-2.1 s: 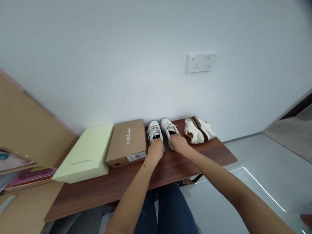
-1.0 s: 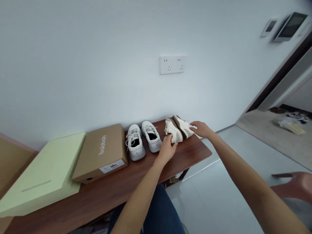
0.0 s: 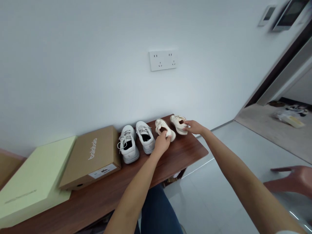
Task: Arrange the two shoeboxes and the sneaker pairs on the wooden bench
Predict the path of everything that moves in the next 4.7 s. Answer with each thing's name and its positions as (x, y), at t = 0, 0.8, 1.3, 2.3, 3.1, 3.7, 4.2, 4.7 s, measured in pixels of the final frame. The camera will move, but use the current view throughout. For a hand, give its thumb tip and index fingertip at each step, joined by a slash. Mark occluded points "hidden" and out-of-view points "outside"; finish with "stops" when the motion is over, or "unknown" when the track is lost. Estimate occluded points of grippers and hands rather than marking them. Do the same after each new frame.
small cream sneaker: (179, 124) (174, 123) (174, 124) (171, 125) (171, 125) (175, 123) (181, 127) (181, 127)
left hand: (170, 137)/(169, 135) (168, 138)/(168, 134) (168, 137)/(168, 134) (158, 185)/(163, 183) (166, 168)/(169, 160) (169, 136)/(166, 131) unknown
right hand: (183, 130)/(182, 129) (178, 131)/(177, 127) (179, 132)/(178, 129) (172, 171)/(169, 169) (179, 143)/(179, 145) (178, 129)/(182, 125) (188, 128)/(188, 129) (190, 131)/(195, 129)

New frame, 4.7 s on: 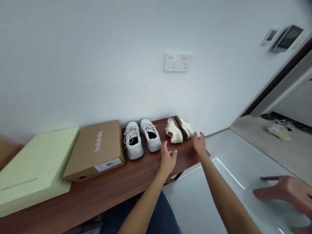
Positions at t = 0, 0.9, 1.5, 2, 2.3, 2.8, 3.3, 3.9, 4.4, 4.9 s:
pale yellow shoebox: (38, 169) (38, 169) (38, 169) (38, 169) (38, 169) (38, 169) (38, 169) (38, 169) (38, 169) (25, 174)
brown cardboard shoebox: (97, 150) (97, 150) (97, 150) (97, 150) (96, 150) (87, 153) (100, 149) (105, 152) stops
white sneaker with gray sole: (134, 140) (143, 139) (143, 142) stops
white sneaker with gray sole: (151, 135) (161, 135) (163, 138) stops
left hand: (175, 151)/(167, 141) (138, 147)/(137, 149) (141, 153)/(140, 154) (91, 188)/(79, 185) (87, 178)/(75, 176) (79, 190)/(62, 178) (93, 186)/(87, 169) (84, 185)/(78, 175) outside unknown
right hand: (195, 133)/(198, 132) (168, 141)/(169, 141) (169, 148)/(175, 145) (138, 163)/(144, 154) (112, 154)/(112, 148) (116, 164)/(115, 162) (131, 151)/(124, 152) (129, 168)/(132, 159) (48, 210)/(61, 185) (52, 187)/(62, 177)

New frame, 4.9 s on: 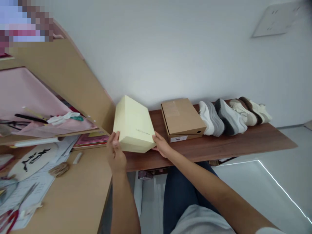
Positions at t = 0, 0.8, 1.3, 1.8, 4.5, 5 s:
pale yellow shoebox: (134, 125) (141, 134) (141, 130) (140, 129) (138, 124) (139, 126)
right hand: (151, 136)/(150, 132) (161, 153)/(161, 143) (153, 144)/(159, 132) (153, 138)/(158, 127) (149, 133)/(153, 126) unknown

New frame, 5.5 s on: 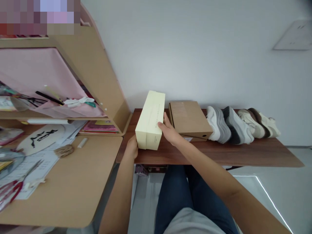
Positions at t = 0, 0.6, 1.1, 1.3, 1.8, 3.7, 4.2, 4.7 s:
brown cardboard shoebox: (190, 120) (190, 120) (190, 120) (190, 120) (190, 120) (188, 120) (186, 114) (189, 117)
left hand: (142, 133)/(144, 131) (128, 129)/(131, 126) (125, 125)/(126, 121) (126, 125)/(128, 121) (130, 126)/(131, 123) (169, 122)/(172, 120) (172, 115)/(165, 110) (180, 115)/(176, 109)
right hand: (158, 121)/(164, 111) (162, 122)/(161, 114) (159, 124)/(159, 119) (160, 125)/(161, 121) (157, 129)/(163, 122) (197, 121)/(199, 114) (198, 117)/(197, 114) unknown

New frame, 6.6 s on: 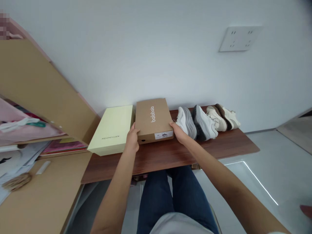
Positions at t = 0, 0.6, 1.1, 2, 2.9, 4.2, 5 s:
white sneaker with gray sole: (186, 122) (186, 122) (186, 122) (186, 124) (184, 117) (178, 117) (179, 120)
white sneaker with gray sole: (205, 123) (205, 123) (205, 123) (206, 123) (203, 116) (194, 115) (199, 116)
left hand: (140, 130)/(137, 121) (138, 129)/(135, 124) (139, 127)/(133, 122) (184, 138)/(178, 129) (187, 129)/(184, 123) (185, 129)/(183, 126) (201, 124)/(197, 116)
right hand: (170, 122)/(166, 119) (167, 125)/(164, 123) (167, 125)/(167, 120) (213, 129)/(212, 124) (206, 124)/(205, 120) (194, 126)/(193, 123) (212, 117)/(211, 113)

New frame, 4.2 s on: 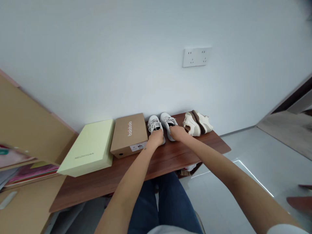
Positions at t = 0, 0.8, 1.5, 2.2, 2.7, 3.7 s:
small cream sneaker: (192, 125) (192, 125) (190, 124) (184, 117) (183, 119) (182, 120)
small cream sneaker: (203, 122) (203, 122) (201, 122) (198, 116) (194, 118) (194, 119)
left hand: (162, 138)/(162, 135) (175, 132)/(171, 125) (195, 137)/(189, 133) (194, 128)/(191, 123) (191, 130)/(190, 125) (190, 131)/(189, 125)
right hand: (171, 134)/(171, 131) (184, 124)/(184, 120) (206, 132)/(206, 131) (202, 126)/(201, 121) (198, 128)/(197, 123) (197, 128)/(196, 124)

